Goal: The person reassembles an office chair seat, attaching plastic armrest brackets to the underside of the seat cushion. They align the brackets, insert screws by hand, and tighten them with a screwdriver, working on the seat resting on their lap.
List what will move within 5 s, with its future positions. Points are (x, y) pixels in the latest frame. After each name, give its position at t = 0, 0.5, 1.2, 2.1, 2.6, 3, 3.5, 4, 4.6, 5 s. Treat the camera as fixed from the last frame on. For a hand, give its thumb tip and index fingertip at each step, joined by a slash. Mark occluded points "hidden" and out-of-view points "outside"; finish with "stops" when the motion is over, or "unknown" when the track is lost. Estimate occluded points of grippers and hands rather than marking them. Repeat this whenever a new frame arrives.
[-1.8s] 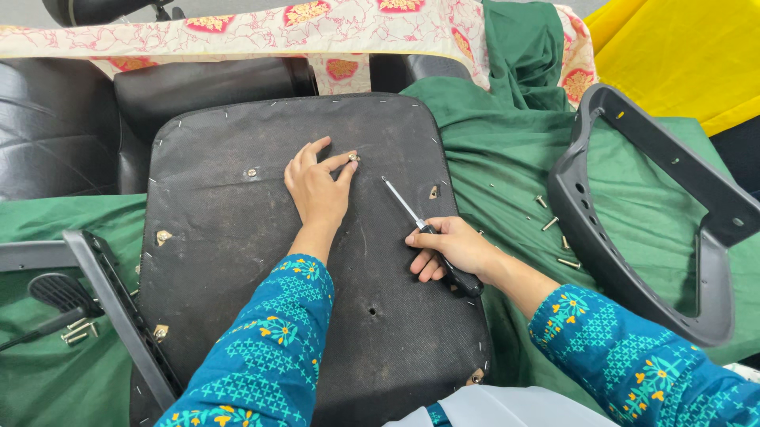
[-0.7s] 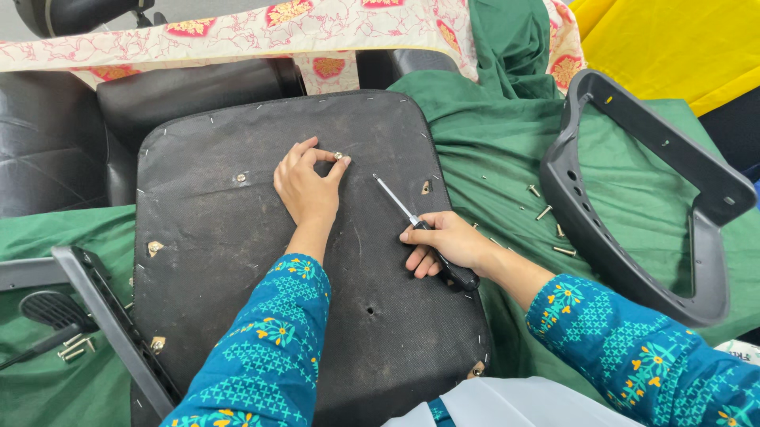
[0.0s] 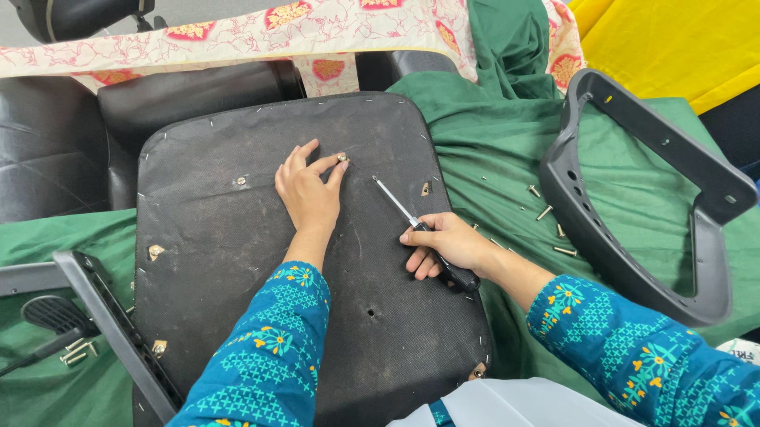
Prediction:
black-handled screwdriver: (422, 229) (423, 227) (424, 230) (440, 235) (466, 269) (539, 248) (523, 245) (390, 285) (379, 290) (376, 295)
silver screw: (341, 157) (331, 157) (324, 175) (419, 261) (434, 280) (513, 249) hidden hidden hidden hidden
gray plastic armrest with holes: (107, 318) (107, 318) (107, 318) (107, 318) (107, 318) (107, 318) (107, 318) (107, 318) (138, 320) (135, 323)
left hand: (344, 164)/(340, 160) (340, 157)/(328, 162) (332, 175)/(330, 173) (408, 256)/(410, 243) (428, 283)/(421, 261) (417, 309)/(392, 270) (355, 323)/(319, 290) (202, 368)/(140, 321) (195, 374)/(142, 350) (178, 390)/(151, 351)
right hand: (405, 236)/(405, 243) (406, 237)/(407, 244) (407, 238)/(407, 244) (421, 241)/(418, 240) (444, 279)/(440, 268) (513, 258)/(521, 245) (501, 251)/(502, 238) (375, 302)/(371, 288) (366, 307)/(367, 302) (362, 311)/(363, 306)

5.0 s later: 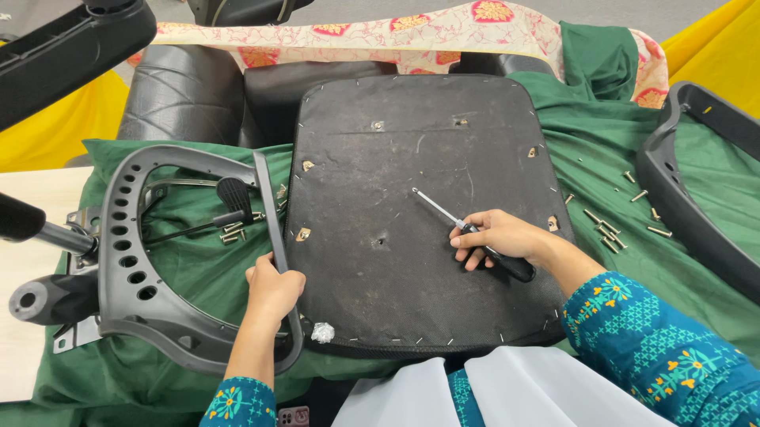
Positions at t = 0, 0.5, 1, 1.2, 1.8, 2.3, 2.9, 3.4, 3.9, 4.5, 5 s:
black-handled screwdriver: (469, 229) (469, 227) (466, 229) (447, 226) (346, 222) (320, 197) (298, 177) (296, 170) (296, 164) (297, 164) (290, 168)
gray plastic armrest with holes: (272, 225) (269, 231) (276, 239) (275, 239) (268, 227) (274, 202) stops
left hand: (295, 283)/(274, 256) (276, 295)/(266, 265) (288, 302)/(262, 265) (307, 278)/(259, 253) (315, 242)/(270, 211) (305, 226)/(302, 221) stops
right hand: (457, 238)/(455, 241) (458, 236)/(454, 238) (455, 239)/(454, 239) (444, 249)/(431, 222) (377, 244)/(340, 206) (323, 200)/(321, 165) (288, 193)/(274, 147) (284, 189)/(271, 139) (279, 177)/(268, 134) (282, 179)/(273, 135) (272, 184)/(259, 149)

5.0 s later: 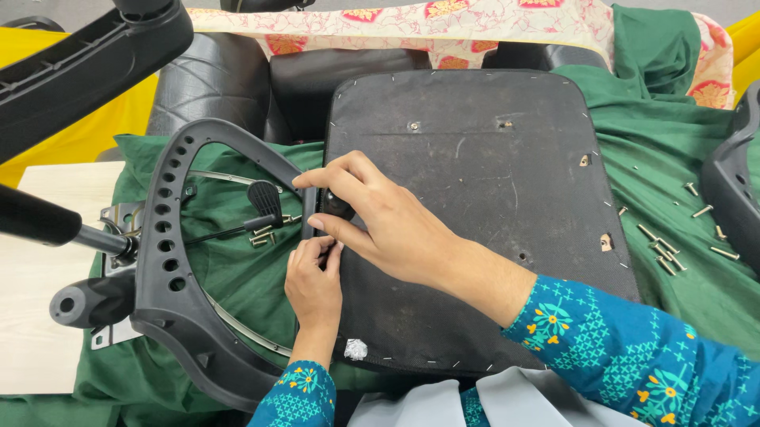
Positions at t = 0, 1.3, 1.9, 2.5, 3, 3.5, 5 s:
black-handled screwdriver: (335, 205) (363, 224) (351, 220) (329, 195) (324, 195) (319, 202) (332, 224)
right hand: (316, 224)/(302, 185) (337, 231)/(334, 216) (342, 233)/(326, 188) (311, 214)/(306, 180) (314, 203)/(306, 178) (311, 212)/(305, 186) (330, 230)/(307, 209)

